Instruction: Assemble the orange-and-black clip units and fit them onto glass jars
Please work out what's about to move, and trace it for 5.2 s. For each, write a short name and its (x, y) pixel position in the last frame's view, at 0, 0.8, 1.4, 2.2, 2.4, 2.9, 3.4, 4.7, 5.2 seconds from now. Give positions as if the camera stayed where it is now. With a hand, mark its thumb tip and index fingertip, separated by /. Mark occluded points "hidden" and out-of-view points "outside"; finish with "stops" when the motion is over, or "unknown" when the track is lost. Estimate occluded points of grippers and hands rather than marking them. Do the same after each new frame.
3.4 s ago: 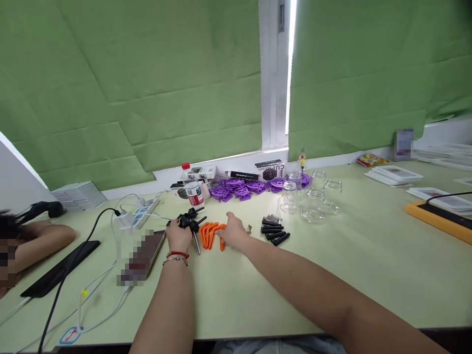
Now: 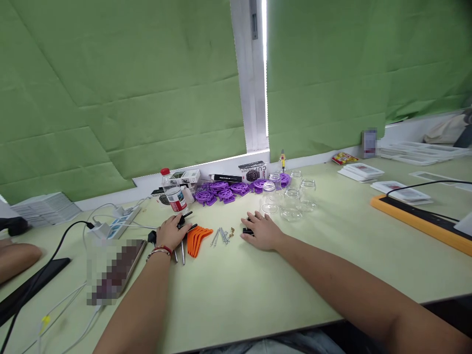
black knob clamp with metal rod: (153, 237) (161, 240) (167, 239) (182, 236) (183, 236) (183, 236) (181, 236) (183, 221) (196, 223)
bunch of black knob clamps: (180, 230) (189, 231) (196, 230) (208, 228) (210, 228) (211, 228) (210, 228) (199, 224) (199, 224)
bunch of orange levers: (197, 239) (206, 238) (213, 235) (227, 232) stops
bunch of silver springs: (221, 236) (221, 236) (224, 235) (236, 229) stops
left hand: (190, 223)/(183, 215) (199, 222)/(189, 214) (204, 220)/(193, 213) (217, 217)/(205, 211) (218, 217)/(206, 210) (218, 217)/(206, 210) (217, 215)/(204, 210) (194, 218)/(188, 216) (207, 217)/(201, 225)

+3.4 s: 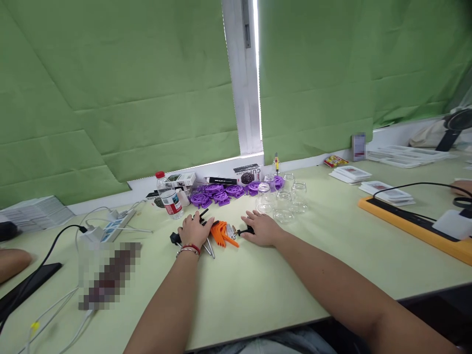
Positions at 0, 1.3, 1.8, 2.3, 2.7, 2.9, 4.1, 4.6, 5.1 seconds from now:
black knob clamp with metal rod: (176, 239) (178, 223) (190, 225) (193, 227) (215, 234) (206, 226) (212, 236) stops
bunch of black knob clamps: (204, 230) (193, 227) stops
bunch of black plastic sleeves: (246, 230) hidden hidden (243, 240) stops
left hand: (212, 218)/(199, 213) (188, 220)/(182, 219) (201, 219)/(195, 228) (203, 221)/(199, 230) (225, 229)/(220, 235) (216, 218)/(209, 228) (222, 241)/(218, 234) (222, 236)/(217, 238) (220, 236)/(219, 234)
right hand: (242, 235)/(242, 217) (238, 233)/(234, 231) (240, 232)/(236, 234) (241, 220)/(239, 222) (243, 220)/(245, 220) (239, 225)/(240, 222) (246, 227)/(249, 227) stops

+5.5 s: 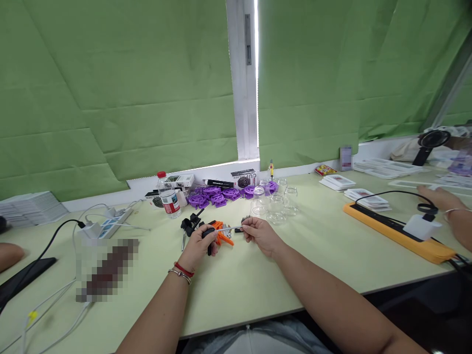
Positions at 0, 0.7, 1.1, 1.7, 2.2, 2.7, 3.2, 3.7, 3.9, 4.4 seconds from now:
right hand: (242, 226)/(244, 226) (242, 228)/(244, 228) (242, 227)/(244, 230) (242, 225)/(245, 234) (241, 223)/(244, 232) (242, 223)/(247, 236) (240, 227)/(243, 233) stops

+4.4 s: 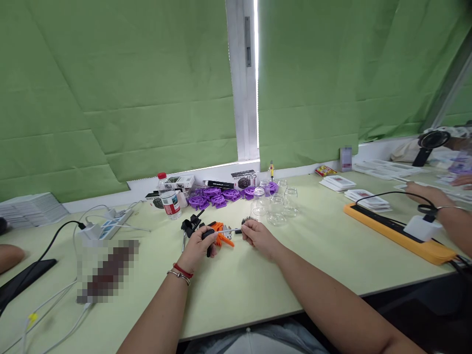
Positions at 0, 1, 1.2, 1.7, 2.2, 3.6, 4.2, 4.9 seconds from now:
black knob clamp with metal rod: (210, 234) (210, 235) (210, 235) (210, 235) (210, 235) (211, 236) (213, 235) (160, 236)
left hand: (217, 233)/(216, 235) (219, 233)/(216, 236) (219, 233)/(215, 235) (218, 233)/(216, 235) (218, 233)/(216, 235) (220, 233)/(218, 237) (220, 234)/(218, 236) (161, 229)/(162, 234)

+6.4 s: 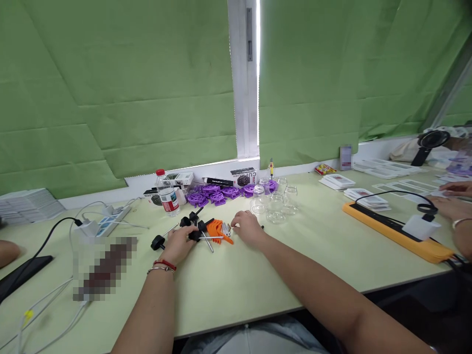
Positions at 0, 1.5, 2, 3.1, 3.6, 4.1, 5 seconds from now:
black knob clamp with metal rod: (196, 235) (194, 229) (206, 249) (212, 249) stops
left hand: (193, 242)/(199, 232) (196, 227)/(198, 219) (209, 248)/(211, 250) (216, 250)/(213, 252) stops
right hand: (235, 228)/(231, 229) (233, 229)/(230, 232) (231, 225)/(229, 228) (241, 238)/(245, 239) (241, 240)/(245, 239) (242, 242)/(243, 239) (239, 240)/(245, 243)

